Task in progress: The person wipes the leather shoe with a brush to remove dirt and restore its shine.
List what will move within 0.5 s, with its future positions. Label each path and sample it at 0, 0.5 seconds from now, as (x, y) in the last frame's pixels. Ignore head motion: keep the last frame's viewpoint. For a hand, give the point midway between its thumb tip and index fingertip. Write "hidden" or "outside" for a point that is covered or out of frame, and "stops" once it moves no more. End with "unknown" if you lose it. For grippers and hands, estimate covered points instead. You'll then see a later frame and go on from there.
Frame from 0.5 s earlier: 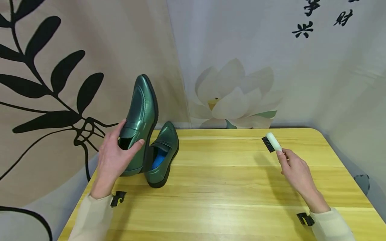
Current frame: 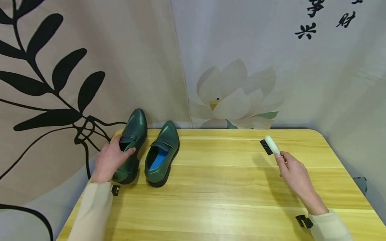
green leather loafer: (132, 143) (139, 148)
left hand: (124, 142) (132, 146)

